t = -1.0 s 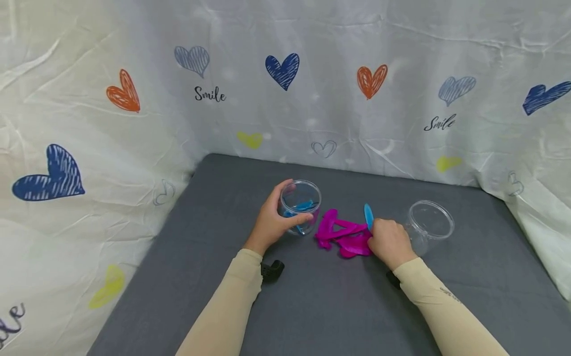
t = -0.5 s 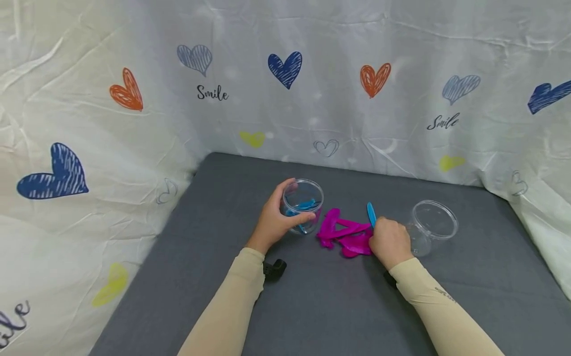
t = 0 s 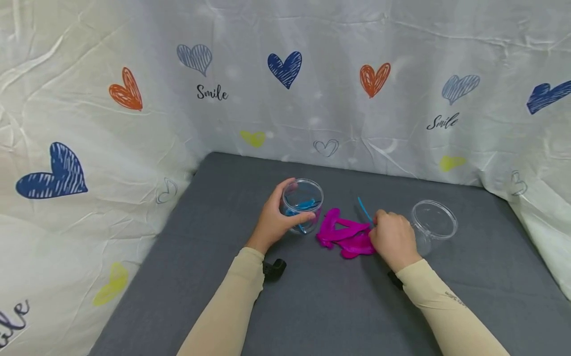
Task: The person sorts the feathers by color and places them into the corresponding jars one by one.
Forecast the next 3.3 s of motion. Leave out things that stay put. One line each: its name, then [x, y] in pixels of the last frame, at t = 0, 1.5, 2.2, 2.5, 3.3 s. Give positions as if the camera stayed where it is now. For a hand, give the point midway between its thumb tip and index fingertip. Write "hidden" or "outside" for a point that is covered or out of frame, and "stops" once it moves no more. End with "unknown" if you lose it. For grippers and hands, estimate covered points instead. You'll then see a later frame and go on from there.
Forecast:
small blue feather: [364, 209] [314, 200] [304, 203] [304, 204] hidden
right hand: [361, 225] [322, 206] [306, 203] [301, 202] [311, 196]

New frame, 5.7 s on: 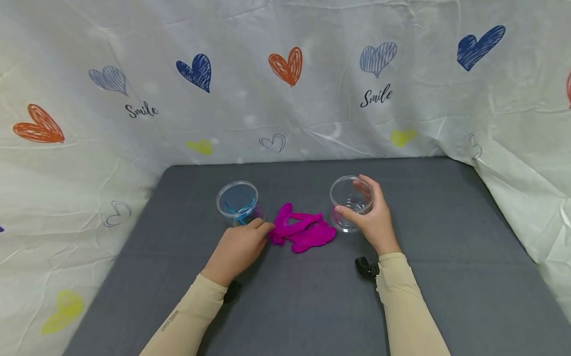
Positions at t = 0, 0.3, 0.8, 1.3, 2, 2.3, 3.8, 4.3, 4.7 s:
small magenta feather: [277, 240] [277, 239] [278, 239] [287, 229] [334, 192] [347, 194] [334, 208] stops
left hand: [252, 231] [253, 231] [253, 231] [253, 225] [294, 187] [309, 187] [296, 200] [270, 230] [270, 236]

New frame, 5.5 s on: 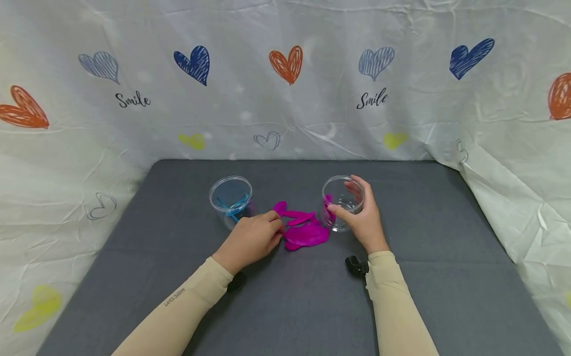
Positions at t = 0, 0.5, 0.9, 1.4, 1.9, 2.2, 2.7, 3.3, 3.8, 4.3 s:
broad magenta feather: [306, 232] [306, 242] [307, 228] [324, 187] [339, 187] [340, 191] [342, 197] [337, 207] stops
left hand: [265, 232] [262, 229] [262, 212] [277, 176] [298, 173] [297, 177] [309, 184] [307, 185] [281, 195] [260, 221]

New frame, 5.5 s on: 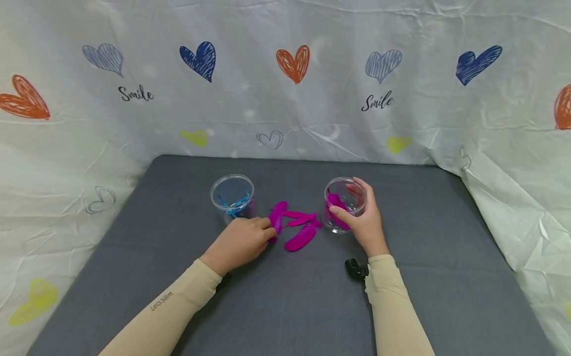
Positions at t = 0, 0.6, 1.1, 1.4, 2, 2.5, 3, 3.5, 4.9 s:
broad magenta feather: [277, 218] [276, 215] [273, 210] [279, 200] [315, 181] [343, 181] [351, 189] [341, 196] [337, 206]
left hand: [254, 235] [255, 234] [259, 221] [262, 209] [293, 181] [319, 175] [328, 181] [329, 183] [307, 192]

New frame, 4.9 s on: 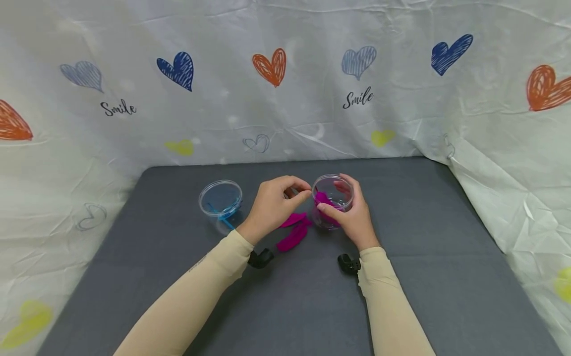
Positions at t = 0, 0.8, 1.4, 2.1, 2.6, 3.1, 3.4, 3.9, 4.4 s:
broad curved magenta feather: [293, 238] [295, 238] [294, 238] [293, 241] [292, 237] [293, 213] [301, 200] [321, 183] [328, 185]
left hand: [293, 193] [292, 214] [293, 218] [291, 219] [288, 216] [283, 196] [286, 177] [302, 160] [309, 161]

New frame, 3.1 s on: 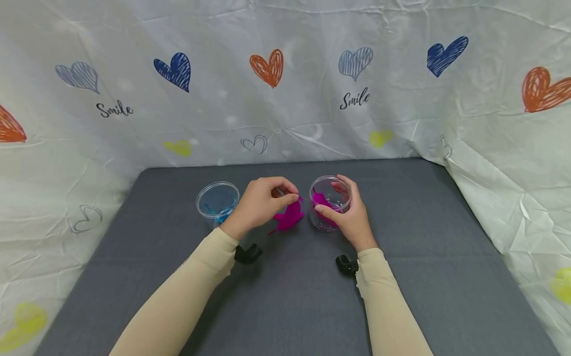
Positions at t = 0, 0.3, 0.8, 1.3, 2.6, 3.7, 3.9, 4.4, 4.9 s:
broad curved magenta feather: [291, 215] [299, 201] [319, 184] [325, 185] [329, 191] [321, 195] stops
left hand: [281, 197] [284, 178] [299, 161] [307, 162] [308, 173] [306, 179] [301, 176] [284, 185] [264, 212]

